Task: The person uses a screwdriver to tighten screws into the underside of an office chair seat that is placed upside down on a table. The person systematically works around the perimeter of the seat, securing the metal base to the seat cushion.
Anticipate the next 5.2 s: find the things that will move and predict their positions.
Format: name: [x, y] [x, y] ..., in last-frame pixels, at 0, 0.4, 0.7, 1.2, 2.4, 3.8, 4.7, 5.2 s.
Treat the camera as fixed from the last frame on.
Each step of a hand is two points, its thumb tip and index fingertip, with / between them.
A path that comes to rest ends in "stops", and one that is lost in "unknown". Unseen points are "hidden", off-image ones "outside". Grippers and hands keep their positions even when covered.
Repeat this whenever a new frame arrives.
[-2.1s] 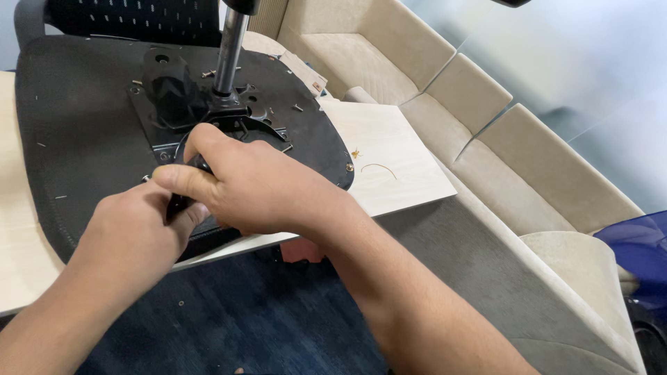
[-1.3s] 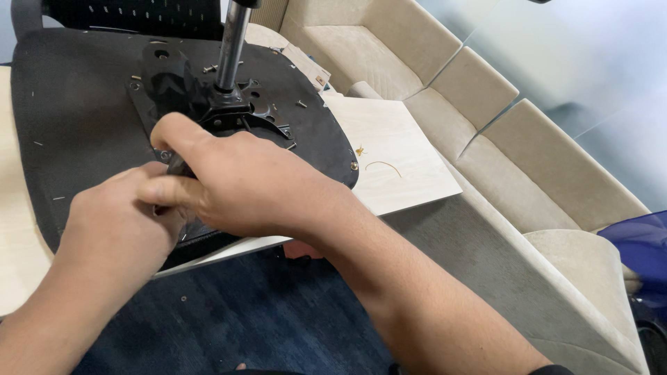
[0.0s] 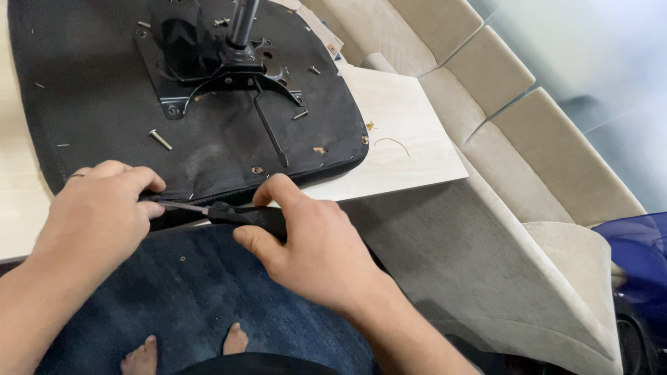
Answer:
black-handled screwdriver: [224, 214] [226, 241] [200, 264] [213, 243] [207, 238] [208, 238] [210, 233] [208, 224]
left hand: [156, 208]/[154, 188] [151, 200]/[153, 198] [152, 199]/[153, 195] [149, 201]/[152, 197] [195, 207]/[217, 228] [187, 220]/[210, 234] [189, 215]/[214, 226] [183, 210]/[216, 225]
right hand: [238, 234]/[262, 204] [243, 265]/[260, 261] [200, 291]/[215, 298] [215, 295]/[209, 240] [205, 272]/[209, 226] [197, 278]/[204, 238] [210, 258]/[221, 227] [209, 245]/[220, 219]

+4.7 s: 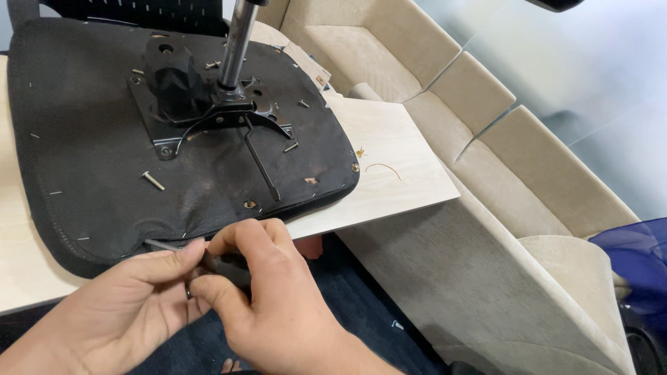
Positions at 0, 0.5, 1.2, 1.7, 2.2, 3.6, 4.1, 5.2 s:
black-handled screwdriver: [206, 261] [205, 253] [200, 255] [202, 258] [227, 242] [301, 257] [289, 255] [270, 275]
black office chair: [182, 126] [182, 126] [182, 126] [182, 126] [186, 126] [226, 131] [227, 131] [233, 131]
left hand: [186, 245]/[211, 255] [180, 241]/[213, 253] [192, 244]/[214, 244] [190, 241]/[210, 249] [130, 238]/[95, 240] [222, 244]/[216, 230] [218, 238]/[212, 232] [224, 234]/[214, 228]
right hand: [206, 286]/[217, 255] [205, 273]/[216, 247] [187, 295]/[191, 259] [206, 288]/[204, 263] [244, 239]/[250, 224] [321, 263]/[327, 253] [304, 269]/[313, 253] [279, 324]/[276, 307]

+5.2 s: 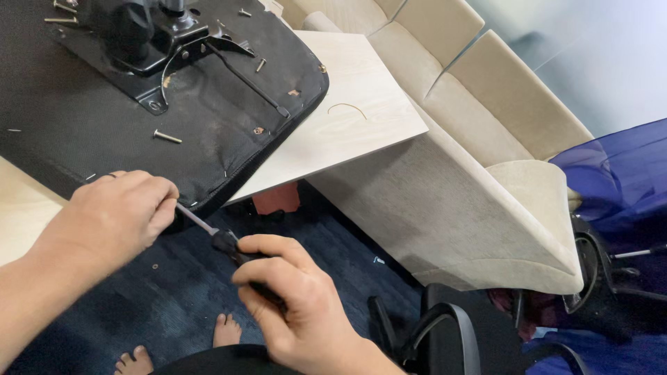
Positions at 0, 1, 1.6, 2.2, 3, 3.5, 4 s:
black-handled screwdriver: [230, 247] [225, 217] [209, 195] [191, 211] [188, 172] [189, 163] [179, 186]
black office chair: [149, 79] [149, 79] [149, 79] [149, 79] [149, 79] [149, 79] [162, 72]
left hand: [177, 204]/[163, 199] [209, 237]/[222, 202] [204, 217]/[212, 181] [183, 217]/[181, 215] [209, 188]/[190, 165] [211, 184]/[190, 174] [202, 196]/[186, 186]
right hand: [247, 295]/[241, 280] [227, 243]/[243, 204] [202, 197]/[224, 184] [192, 230]/[164, 217] [193, 174]/[192, 129] [191, 153]/[193, 113] [201, 180]/[189, 152]

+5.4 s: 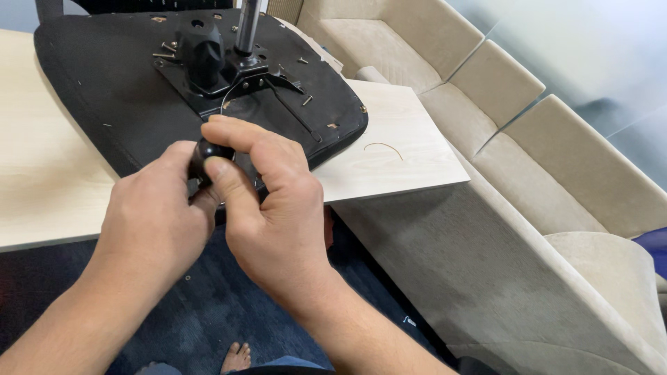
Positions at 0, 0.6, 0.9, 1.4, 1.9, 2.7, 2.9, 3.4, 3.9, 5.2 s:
black-handled screwdriver: [206, 169] [193, 159] [180, 160] [163, 161] [170, 165] [183, 168] [179, 164] [174, 166] [185, 164] [196, 163]
left hand: [218, 188]/[202, 173] [202, 188]/[184, 176] [195, 189]/[180, 176] [182, 189]/[166, 184] [182, 195]/[172, 182] [194, 195]/[179, 180] [204, 184]/[188, 165] [207, 187]/[195, 180] [203, 192]/[198, 181] [211, 189]/[198, 171]
right hand: [211, 166]/[206, 129] [180, 163]/[192, 133] [189, 150]/[185, 118] [146, 152]/[158, 131] [185, 161]/[178, 131] [171, 161]/[177, 134] [186, 142]/[175, 117] [189, 146]/[176, 127] [203, 137]/[182, 118] [215, 157]/[201, 129]

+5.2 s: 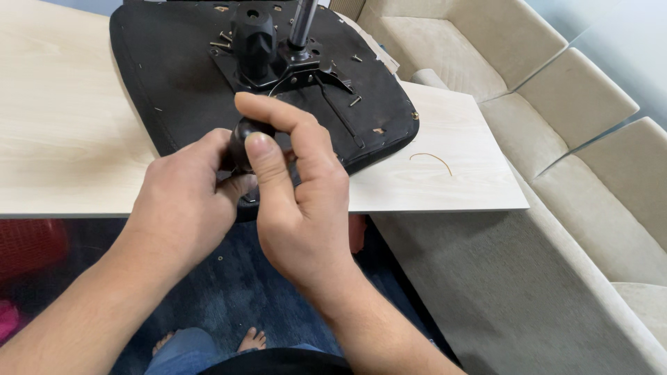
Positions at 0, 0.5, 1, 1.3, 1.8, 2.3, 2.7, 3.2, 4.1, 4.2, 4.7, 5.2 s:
black-handled screwdriver: [240, 151] [232, 151] [229, 165] [240, 149] [227, 170] [241, 158] [229, 149] [235, 138] [244, 147] [242, 144] [300, 172] [352, 199]
black office chair: [261, 90] [261, 90] [261, 90] [261, 90] [261, 90] [261, 90] [261, 90] [261, 90] [261, 90] [261, 90] [256, 96] [272, 102]
left hand: [252, 179]/[241, 159] [246, 177]/[226, 167] [253, 175]/[227, 156] [243, 173]/[228, 156] [253, 170]/[235, 145] [257, 180]/[240, 165] [246, 172]/[224, 153] [248, 179]/[235, 159] [249, 176]/[251, 145] [237, 185]/[229, 164] [205, 209]/[198, 157] [244, 216]/[218, 182]
right hand: [260, 147]/[249, 117] [239, 146]/[235, 111] [238, 151]/[237, 124] [242, 147]/[241, 119] [228, 152]/[221, 121] [242, 143]/[238, 113] [220, 134]/[216, 102] [225, 130]/[221, 90] [259, 125]/[243, 98] [256, 135]/[247, 90] [316, 150]/[332, 112] [393, 183]/[407, 163]

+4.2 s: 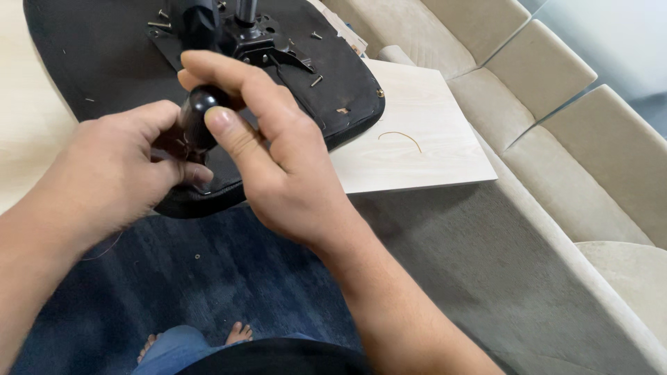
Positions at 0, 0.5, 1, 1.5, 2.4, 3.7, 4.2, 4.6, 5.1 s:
black-handled screwdriver: [200, 130] [265, 158] [323, 185] [350, 206] [323, 247] [307, 183] [309, 182] stops
black office chair: [206, 69] [212, 77] [229, 83] [254, 93] [285, 103] [293, 100] stops
left hand: [201, 175]/[191, 153] [169, 203]/[157, 148] [213, 208]/[182, 173] [251, 189]/[255, 180] [279, 194]/[271, 190] [298, 199]/[301, 188] [304, 196]/[308, 182] [302, 203]/[306, 183] [310, 196]/[313, 181]
right hand: [210, 119]/[195, 70] [281, 135]/[296, 94] [364, 167]/[378, 146] [394, 200]/[410, 188] [329, 276]/[352, 265] [298, 182]/[309, 181] [316, 184]/[318, 162] [306, 170]/[317, 159] [310, 179]/[317, 161]

